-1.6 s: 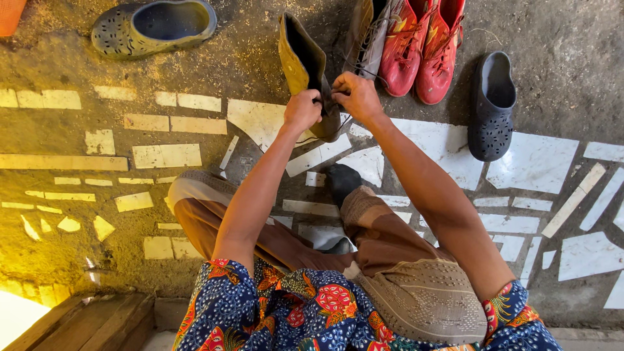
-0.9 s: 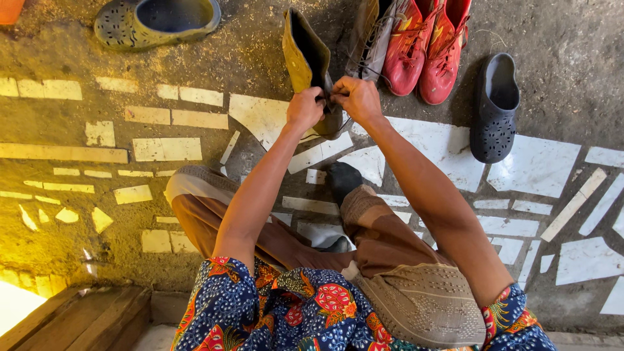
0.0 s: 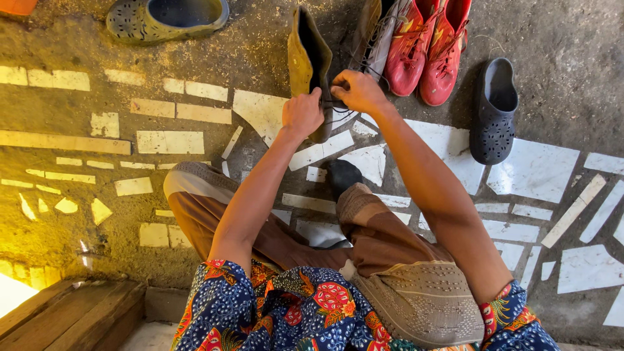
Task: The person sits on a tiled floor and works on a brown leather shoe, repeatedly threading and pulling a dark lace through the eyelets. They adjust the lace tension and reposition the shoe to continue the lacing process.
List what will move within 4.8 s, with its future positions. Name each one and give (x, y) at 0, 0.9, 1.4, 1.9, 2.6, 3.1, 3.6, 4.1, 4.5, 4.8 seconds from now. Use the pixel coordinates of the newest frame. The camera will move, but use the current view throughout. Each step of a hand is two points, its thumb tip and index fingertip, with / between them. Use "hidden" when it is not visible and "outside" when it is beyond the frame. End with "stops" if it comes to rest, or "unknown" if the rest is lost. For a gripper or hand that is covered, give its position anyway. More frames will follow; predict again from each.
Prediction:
dark shoelace: (334, 104) (309, 105) (317, 115) (310, 102) (303, 99) (299, 98) (301, 105) (286, 105) (313, 76) (307, 84)
left hand: (319, 105)/(316, 99) (277, 63)/(281, 65) (319, 109)/(310, 104) (297, 73)/(298, 79) (307, 90)/(295, 90) (291, 80)/(305, 79) (296, 99)/(297, 93) (320, 100)/(319, 83) (314, 81)/(320, 76) (297, 82)/(293, 74)
right hand: (334, 91)/(336, 83) (335, 71)/(345, 75) (328, 92)/(327, 81) (329, 86)/(330, 80) (329, 86)/(329, 81) (332, 85)/(329, 79) (348, 92)/(346, 78) (340, 96)/(339, 84) (328, 73)/(329, 67) (331, 70)/(321, 63)

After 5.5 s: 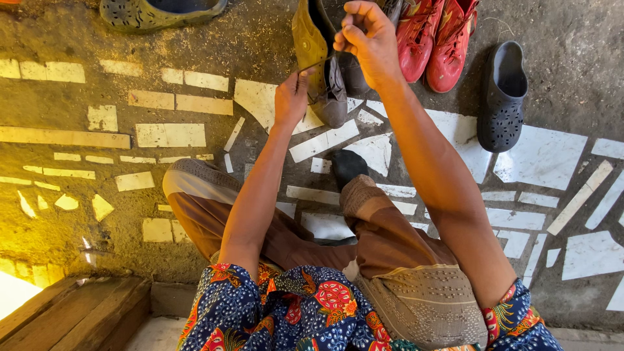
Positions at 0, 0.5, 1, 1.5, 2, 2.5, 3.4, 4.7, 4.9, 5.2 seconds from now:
dark shoelace: (320, 70) (328, 87) (323, 84) (301, 93) (303, 97) (323, 99) (325, 124) stops
left hand: (307, 73)/(310, 70) (315, 84)/(328, 72) (319, 94)/(323, 94) (316, 89)/(308, 116) (311, 120)/(295, 112) (328, 98)/(321, 94) (329, 87)/(316, 78) (315, 90)/(313, 88) (315, 91)/(314, 88) (316, 87)/(311, 83)
right hand: (346, 31)/(344, 15) (338, 69)/(343, 64) (324, 70)/(326, 72) (341, 57)/(335, 60) (332, 67)/(337, 66) (332, 69)/(336, 67) (325, 78)/(327, 76) (334, 85)/(327, 78) stops

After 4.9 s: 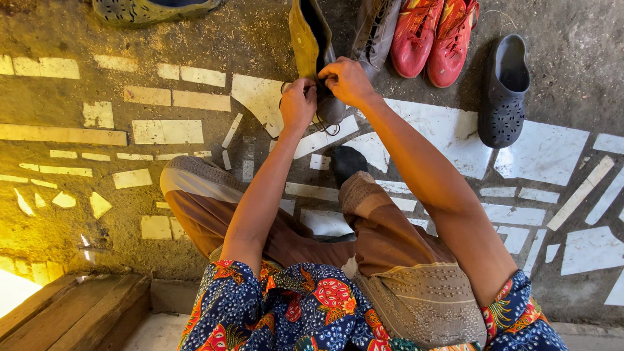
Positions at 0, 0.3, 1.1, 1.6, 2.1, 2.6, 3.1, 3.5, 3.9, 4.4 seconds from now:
dark shoelace: (322, 119) (322, 118) (323, 122) (322, 121) (323, 121) (319, 122) (327, 81) (322, 95) (357, 74) (329, 84)
left hand: (313, 88)/(311, 85) (314, 84)/(309, 80) (325, 91)/(311, 77) (316, 89)/(311, 77) (313, 87)/(310, 79) (319, 77)/(311, 76) (313, 76)/(308, 76) (314, 75)/(306, 76) (315, 74)/(309, 79) (326, 98)/(310, 76)
right hand: (330, 82)/(323, 74) (327, 82)/(322, 76) (331, 91)/(328, 75) (328, 84)/(328, 75) (324, 85)/(322, 78) (326, 84)/(327, 78) (357, 47)/(352, 50) (335, 95)/(344, 97) (356, 41)/(352, 53) (332, 81)/(339, 78)

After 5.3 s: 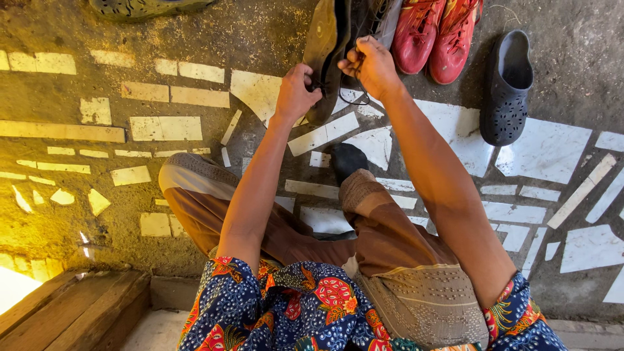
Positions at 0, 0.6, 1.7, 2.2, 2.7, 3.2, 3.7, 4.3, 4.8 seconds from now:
dark shoelace: (346, 96) (344, 97) (356, 106) (355, 107) (353, 105) (353, 105) (353, 106) stops
left hand: (319, 90)/(309, 74) (316, 92)/(311, 88) (321, 92)/(309, 81) (319, 88)/(314, 86) (313, 83)/(310, 82) (313, 86)/(310, 85) (317, 89)/(312, 87) (319, 85)/(316, 82) (321, 89)/(319, 86)
right hand: (358, 43)/(357, 50) (332, 82)/(333, 73) (332, 74)/(334, 69) (328, 73)/(331, 68) (330, 72)/(333, 66) (332, 74)/(335, 67) (336, 76)/(337, 70) (329, 86)/(329, 78) (329, 87)/(328, 78)

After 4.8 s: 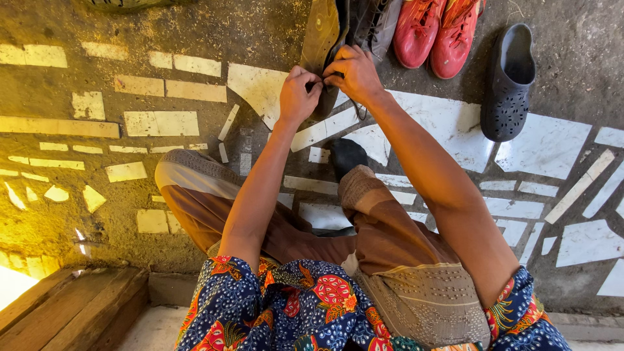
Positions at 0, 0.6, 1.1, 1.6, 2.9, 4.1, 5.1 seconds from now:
dark shoelace: (355, 107) (354, 107) (354, 107) (354, 107) (354, 106) (348, 96) (354, 106)
left hand: (320, 86)/(318, 83) (321, 82)/(312, 79) (317, 84)/(312, 69) (317, 80)/(313, 70) (323, 85)/(316, 74) (330, 62)/(333, 56) (323, 67)/(309, 60)
right hand: (328, 83)/(328, 75) (330, 83)/(328, 75) (328, 82)/(327, 75) (327, 82)/(325, 74) (337, 61)/(340, 56) (332, 69)/(330, 50) (330, 74)/(334, 67)

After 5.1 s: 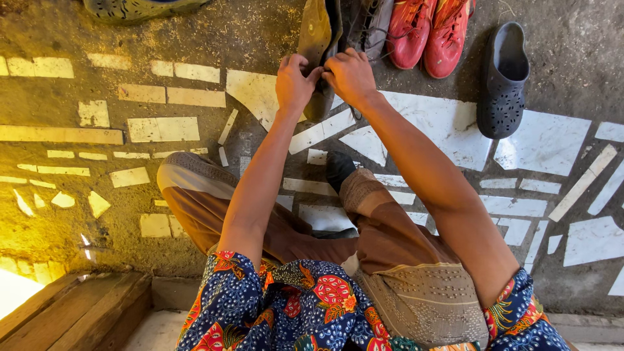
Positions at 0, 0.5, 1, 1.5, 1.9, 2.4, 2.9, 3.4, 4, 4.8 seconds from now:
dark shoelace: (351, 107) (351, 104) (349, 105) (350, 103) (351, 101) (348, 98) (322, 68) (321, 59) (338, 51) (337, 81)
left hand: (320, 69)/(306, 64) (311, 68)/(308, 66) (314, 72)/(310, 69) (316, 74)/(311, 72) (317, 74)/(310, 68) (318, 81)/(315, 65) (314, 77)/(311, 78) (320, 67)/(318, 66) (321, 76)/(325, 77) (321, 73)/(327, 67)
right hand: (327, 76)/(330, 70) (330, 68)/(333, 67) (340, 60)/(342, 59) (343, 56)/(345, 60) (340, 62)/(342, 61) (329, 71)/(332, 68) (328, 51)/(329, 46) (330, 45)/(330, 39) (373, 5)/(374, 7) (353, 98)/(347, 88)

